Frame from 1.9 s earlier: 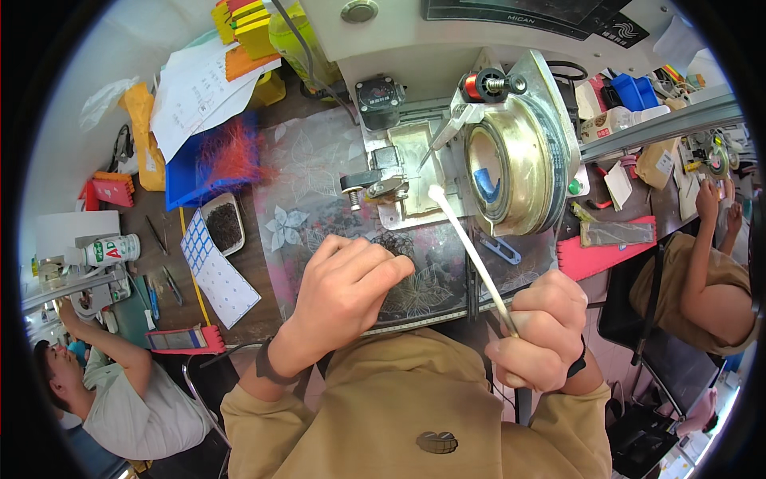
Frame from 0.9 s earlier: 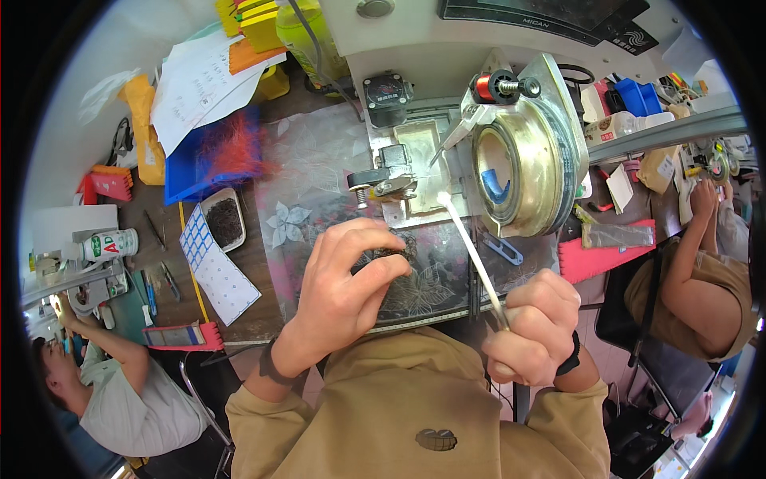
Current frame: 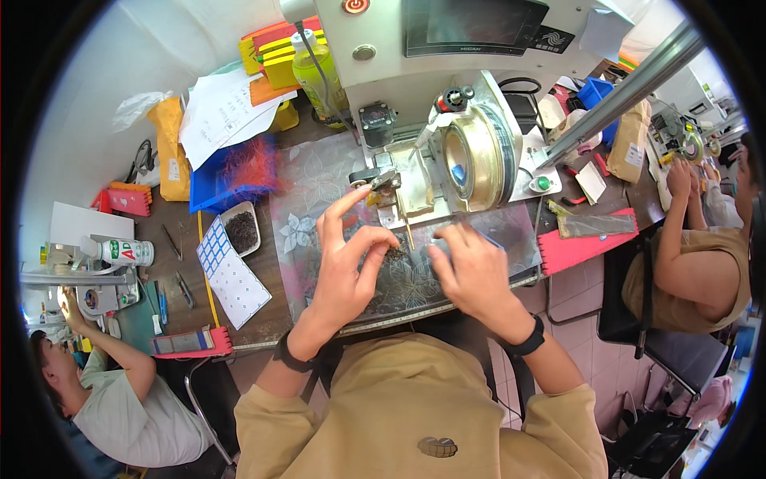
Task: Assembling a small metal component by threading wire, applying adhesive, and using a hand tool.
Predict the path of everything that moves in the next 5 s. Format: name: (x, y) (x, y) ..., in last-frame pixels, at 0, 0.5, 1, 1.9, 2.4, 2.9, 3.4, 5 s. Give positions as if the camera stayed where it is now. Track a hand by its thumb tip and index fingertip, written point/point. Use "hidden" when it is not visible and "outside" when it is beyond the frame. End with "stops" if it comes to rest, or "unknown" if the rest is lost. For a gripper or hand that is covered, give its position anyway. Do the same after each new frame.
left hand: (378, 244)/(387, 243) (384, 236)/(391, 235) (377, 241)/(387, 239) (351, 230)/(356, 230) (339, 203)/(346, 199) (337, 198)/(343, 182) (353, 205)/(351, 174) unknown
right hand: (429, 250)/(440, 241) (497, 234)/(501, 237) (498, 234)/(501, 237) (498, 241)/(502, 245) stops

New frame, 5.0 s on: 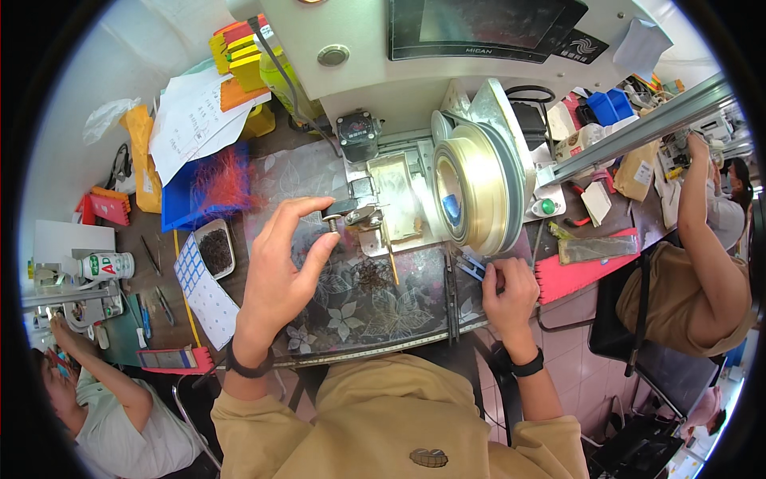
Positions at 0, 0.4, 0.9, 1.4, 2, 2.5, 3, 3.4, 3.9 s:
blue thread snips: (472, 266) (472, 266) (472, 266) (449, 265) (403, 264) (407, 241) (384, 258) (452, 306) (487, 282)
small metal component wound with red thread: hidden hidden hidden (380, 230) (377, 235) (379, 237) (346, 226) hidden hidden
right hand: (493, 268)/(495, 272) (492, 267)/(495, 269) (469, 272)/(479, 258) (499, 278)/(497, 270) (418, 253)/(389, 285) (427, 223)/(388, 262) (398, 254)/(387, 286) (460, 302)/(450, 317) (477, 280)/(485, 263)

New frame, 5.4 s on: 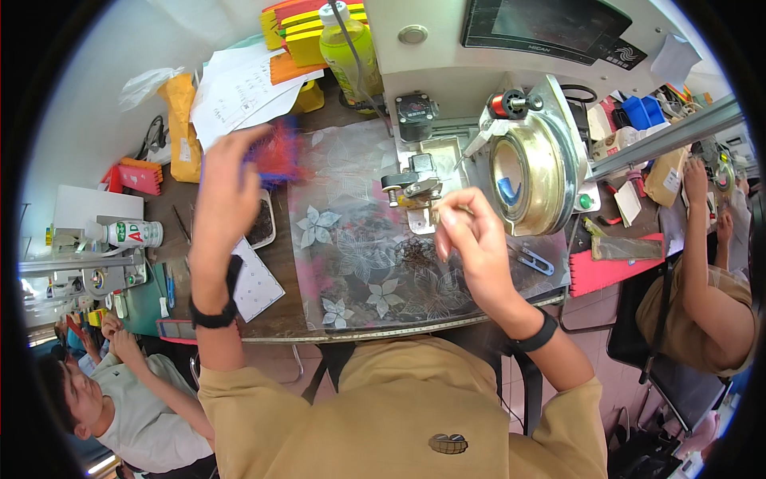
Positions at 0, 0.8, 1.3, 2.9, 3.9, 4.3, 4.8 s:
white glue bottle with needle tip: hidden hidden hidden hidden (689, 151) (690, 272) (557, 217)
small metal component: (433, 210) (441, 188) (439, 191) (441, 254) (436, 254) (449, 250) (450, 247)
left hand: (250, 167)/(261, 132) (407, 211)/(406, 181) (380, 217)/(384, 158) (429, 249)/(431, 247) (427, 250)/(426, 246) (438, 248)/(436, 239) (434, 246)/(433, 241)
right hand: (437, 218)/(434, 219) (444, 189)/(454, 181) (446, 191)/(452, 187) (455, 293)/(460, 286) (675, 146)/(685, 146) (722, 300)/(711, 232) (590, 250)/(575, 163)

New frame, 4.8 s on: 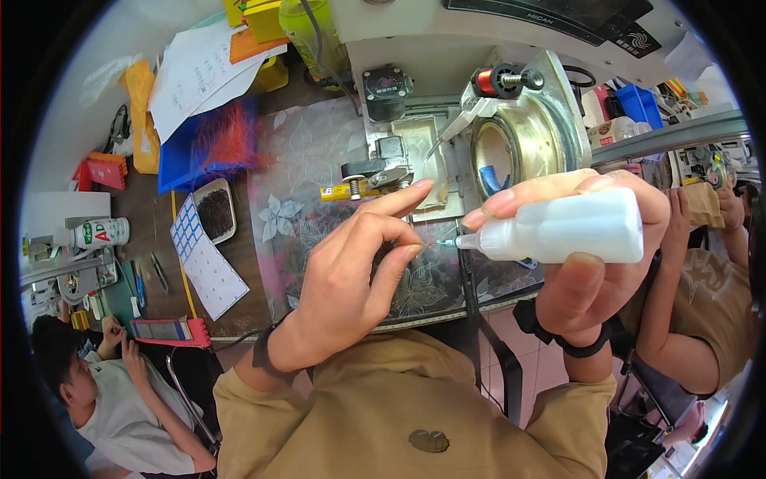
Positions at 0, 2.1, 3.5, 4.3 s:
white glue bottle with needle tip: (560, 230) (558, 257) (376, 287) (382, 289)
left hand: (405, 243)/(404, 239) (413, 249)/(408, 238) (391, 200)/(391, 204) (394, 202)/(390, 205)
right hand: (602, 284)/(584, 159) (506, 295)/(519, 222) (575, 234)/(580, 225) (567, 217)/(580, 206)

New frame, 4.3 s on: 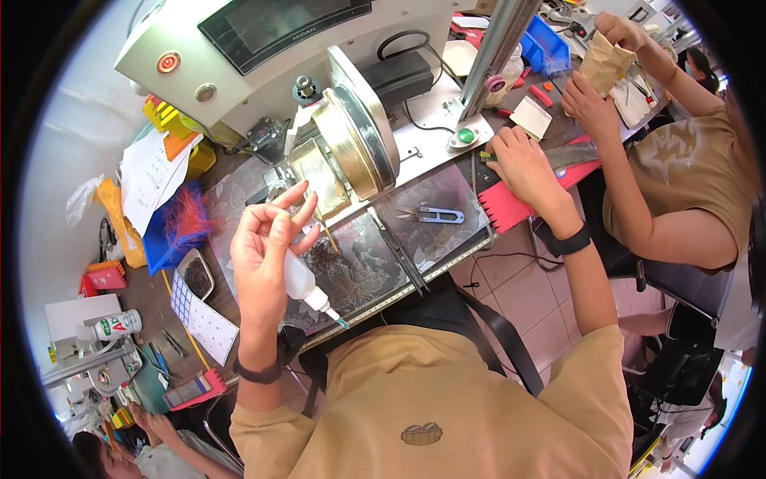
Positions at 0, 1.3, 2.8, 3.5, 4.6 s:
white glue bottle with needle tip: (302, 281) (308, 275) (340, 253) stops
yellow lighter: (488, 157) (601, 253) (435, 291) (443, 284) (452, 254)
left hand: (283, 214)/(285, 217) (278, 207)/(284, 207) (280, 199)/(290, 190) stops
right hand: (491, 164)/(497, 148) (589, 253)/(591, 240) (440, 270)/(441, 306) (448, 258)/(445, 299) (440, 259)/(432, 263)

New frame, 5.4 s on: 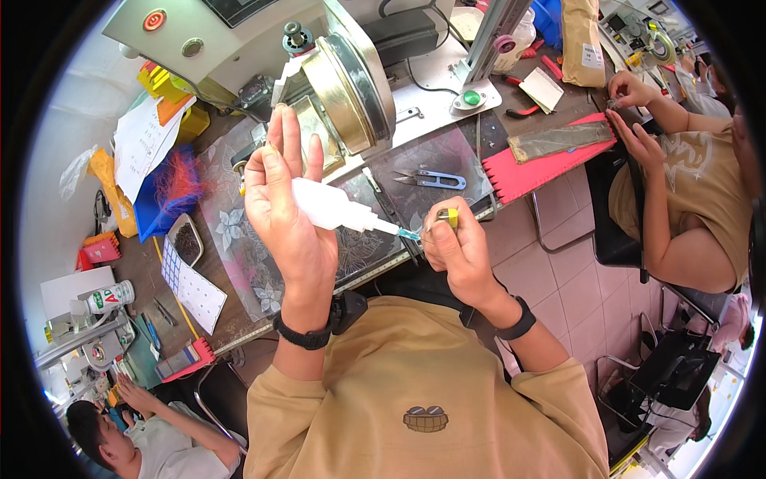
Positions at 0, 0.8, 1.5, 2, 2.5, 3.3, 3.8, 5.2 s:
white glue bottle with needle tip: (330, 207) (345, 199) (342, 197) (342, 197) (339, 198) (355, 201) stops
left hand: (263, 151)/(274, 137) (272, 150)/(285, 140) (268, 148)/(278, 140) (266, 150)/(280, 143) (264, 150)/(275, 140) (280, 161)/(288, 155) (280, 162)/(288, 156) (277, 165)/(288, 162)
right hand: (436, 224)/(429, 228) (451, 199)/(445, 247) (441, 212)/(445, 220) (444, 214)/(447, 219) (432, 215)/(444, 219) (456, 196)/(445, 240) (454, 201)/(448, 239) (454, 209)/(450, 249)

